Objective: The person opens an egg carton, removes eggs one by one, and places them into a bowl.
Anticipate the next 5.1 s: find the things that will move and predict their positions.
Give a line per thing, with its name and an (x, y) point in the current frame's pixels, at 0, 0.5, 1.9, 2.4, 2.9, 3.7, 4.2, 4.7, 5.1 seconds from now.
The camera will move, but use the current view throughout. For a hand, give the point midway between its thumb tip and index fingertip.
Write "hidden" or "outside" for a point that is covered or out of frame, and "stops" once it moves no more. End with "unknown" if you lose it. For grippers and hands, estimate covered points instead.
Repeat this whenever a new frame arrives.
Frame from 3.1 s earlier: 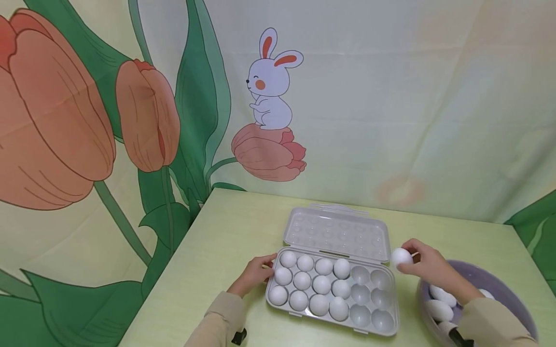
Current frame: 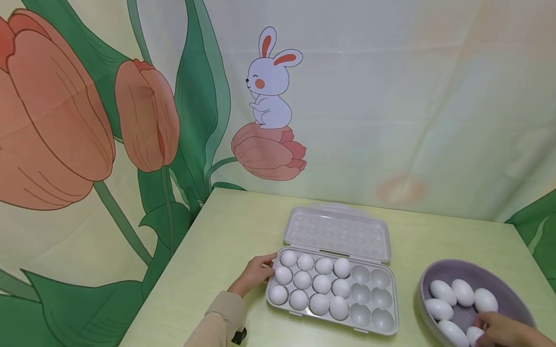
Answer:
right hand: (449, 321) (446, 320) (446, 306) (425, 275) (374, 272) (333, 287) (326, 292) stops

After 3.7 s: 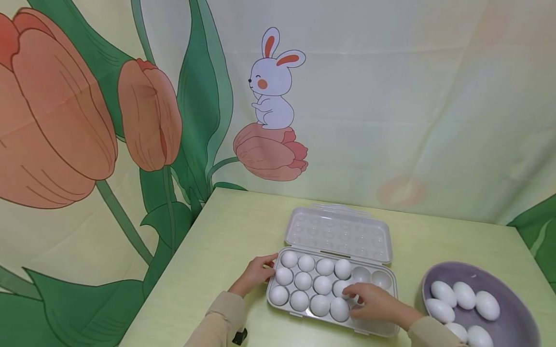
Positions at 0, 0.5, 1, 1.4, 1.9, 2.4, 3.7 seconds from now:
white egg: (340, 309) (339, 309) (339, 308) (339, 309) (345, 308) (366, 292) (444, 281)
right hand: (333, 289) (327, 293) (325, 293) (326, 293) (332, 293) (351, 278) (414, 264)

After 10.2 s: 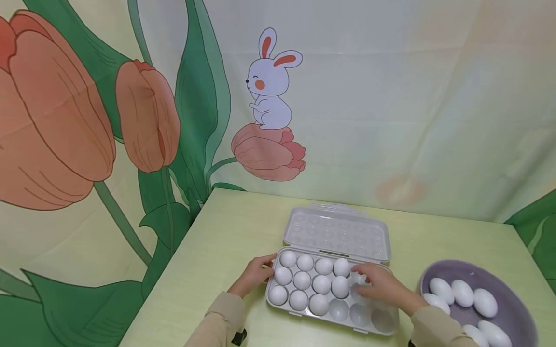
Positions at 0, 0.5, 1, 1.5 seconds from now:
right hand: (341, 267) (326, 273) stops

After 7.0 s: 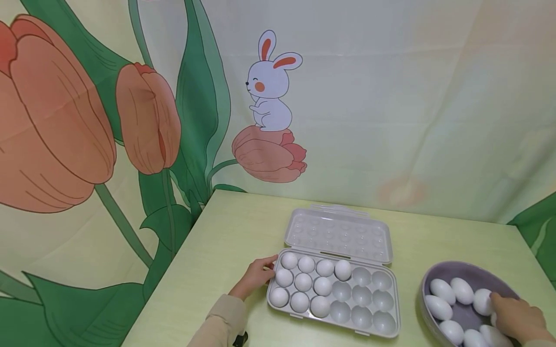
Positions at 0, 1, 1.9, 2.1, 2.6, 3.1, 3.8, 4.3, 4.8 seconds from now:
white egg: (343, 270) (343, 270) (343, 270) (343, 270) (341, 269) (341, 270) (349, 263) (380, 256) (422, 259)

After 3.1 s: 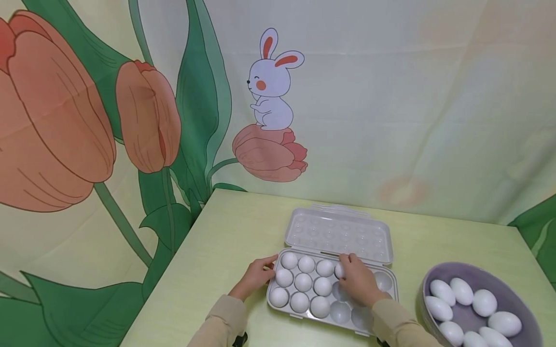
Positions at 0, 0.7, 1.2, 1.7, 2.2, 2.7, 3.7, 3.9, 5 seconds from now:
white egg: (341, 270) (349, 263) (380, 256) (423, 260) (451, 279) (466, 295) (464, 305) (464, 306) (464, 312)
right hand: (328, 259) (335, 253) (363, 248) (399, 249) (424, 264) (437, 278) (436, 288) stops

